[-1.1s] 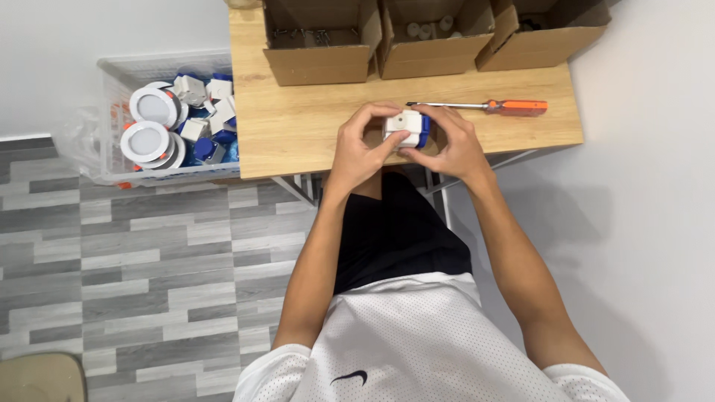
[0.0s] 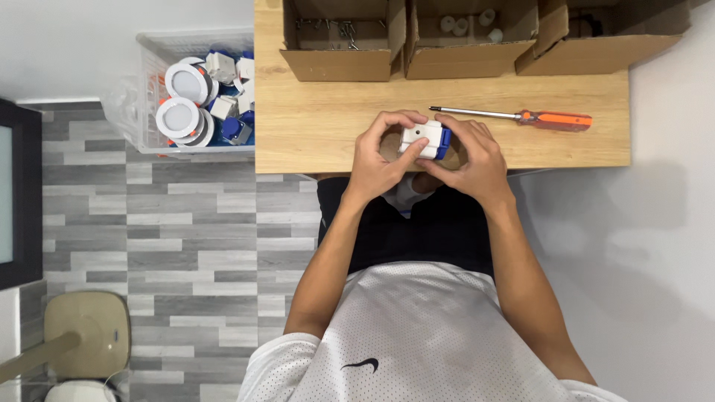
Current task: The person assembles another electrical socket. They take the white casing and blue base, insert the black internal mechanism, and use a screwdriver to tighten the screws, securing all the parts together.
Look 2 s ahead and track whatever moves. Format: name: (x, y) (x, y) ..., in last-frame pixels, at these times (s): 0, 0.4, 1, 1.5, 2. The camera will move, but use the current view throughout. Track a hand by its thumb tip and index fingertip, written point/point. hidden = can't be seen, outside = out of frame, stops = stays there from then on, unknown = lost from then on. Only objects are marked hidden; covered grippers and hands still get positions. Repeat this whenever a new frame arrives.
white and blue electrical socket: (425, 141) (428, 137) (425, 136) (432, 126) (430, 134)
small round white plastic cap: (417, 132) (407, 127) (437, 31) (459, 33) (459, 33)
left hand: (429, 141)/(417, 127) (433, 127)/(415, 108) (456, 40)/(451, 24) (451, 146)/(440, 116) (444, 153)/(441, 121)
right hand: (419, 160)/(437, 117) (423, 156)/(439, 113) (420, 154)/(440, 116) (487, 141)/(504, 113) (534, 130)/(547, 117)

